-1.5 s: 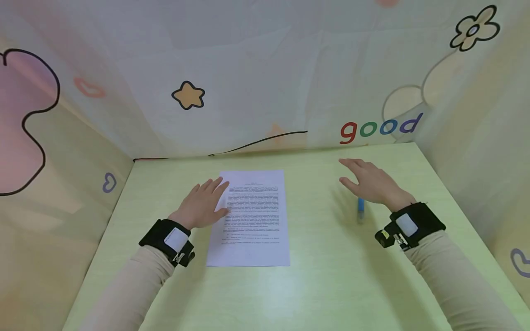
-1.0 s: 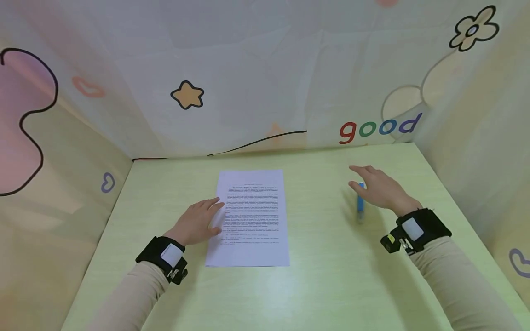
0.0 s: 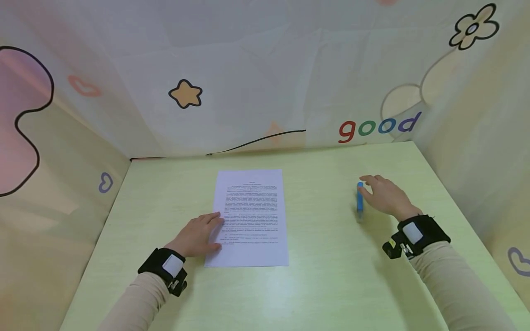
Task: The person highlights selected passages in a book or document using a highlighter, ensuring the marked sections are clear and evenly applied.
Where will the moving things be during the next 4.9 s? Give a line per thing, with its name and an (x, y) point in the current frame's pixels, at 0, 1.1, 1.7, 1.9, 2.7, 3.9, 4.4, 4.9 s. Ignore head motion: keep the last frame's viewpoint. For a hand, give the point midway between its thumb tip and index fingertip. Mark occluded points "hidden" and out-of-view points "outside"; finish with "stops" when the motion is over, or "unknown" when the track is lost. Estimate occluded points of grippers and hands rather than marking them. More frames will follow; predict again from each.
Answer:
printed sheet of paper: (248, 216) (261, 214) (279, 217) hidden hidden (286, 215) stops
left hand: (229, 228) (244, 232) (260, 234) unknown
right hand: (357, 182) (360, 189) (359, 194) stops

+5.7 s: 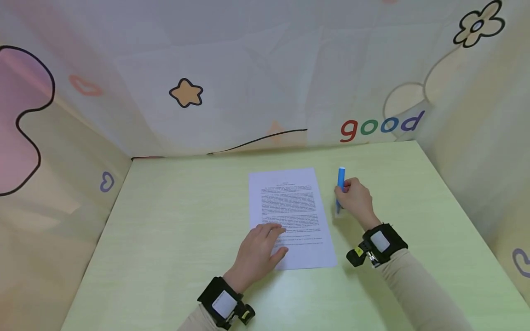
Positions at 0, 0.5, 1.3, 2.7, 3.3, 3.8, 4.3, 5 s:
blue highlighter: (340, 187) (321, 193) (301, 200) (292, 209) (290, 223) (292, 226) (292, 228) (294, 232)
translucent highlighter cap: (338, 208) (317, 216) (292, 224) hidden hidden hidden (279, 232) (281, 235)
left hand: (288, 234) (292, 226) (298, 223) (283, 221) (279, 226) (281, 227) (283, 229) (283, 232)
right hand: (340, 186) (319, 190) (301, 199) (301, 193) (293, 216) (293, 223) (295, 226) (296, 230)

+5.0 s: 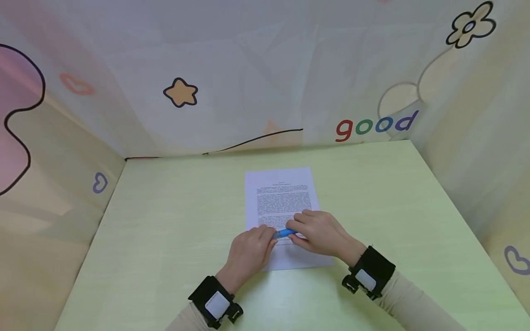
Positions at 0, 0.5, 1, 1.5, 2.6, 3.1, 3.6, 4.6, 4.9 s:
blue highlighter: (290, 232) (288, 234) (288, 237) hidden (319, 207) stops
translucent highlighter cap: (277, 235) (275, 238) (275, 240) hidden (283, 275) (296, 288) (296, 288) (291, 285) (291, 285)

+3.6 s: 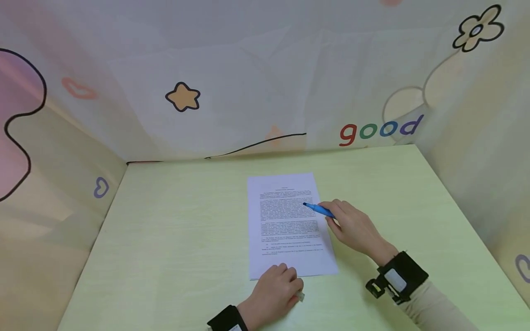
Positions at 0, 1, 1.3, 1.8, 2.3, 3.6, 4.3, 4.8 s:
blue highlighter: (323, 211) (321, 211) (321, 210) (320, 208) (320, 206) (316, 203) (308, 204) (300, 204)
left hand: (301, 283) (296, 275) (283, 259) (267, 242) (261, 237) (260, 231) (262, 225) (262, 220)
right hand: (322, 211) (320, 210) (320, 209) (321, 209) (320, 205) (317, 203) (310, 203) (304, 202)

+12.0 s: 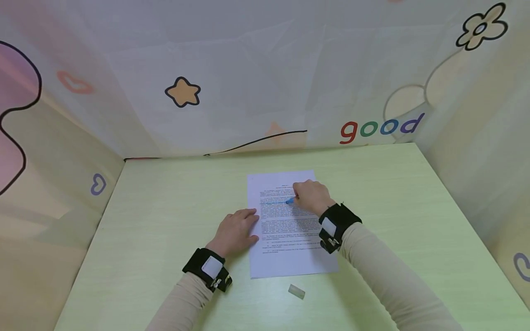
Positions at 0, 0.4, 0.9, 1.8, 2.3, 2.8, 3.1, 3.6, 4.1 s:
blue highlighter: (294, 200) (298, 199) (302, 199) (311, 198) (316, 198) (319, 198) (321, 198) (322, 198) (312, 196)
right hand: (299, 197) (303, 197) (307, 196) (315, 195) (320, 195) (324, 196) (326, 195) (326, 195) (316, 192)

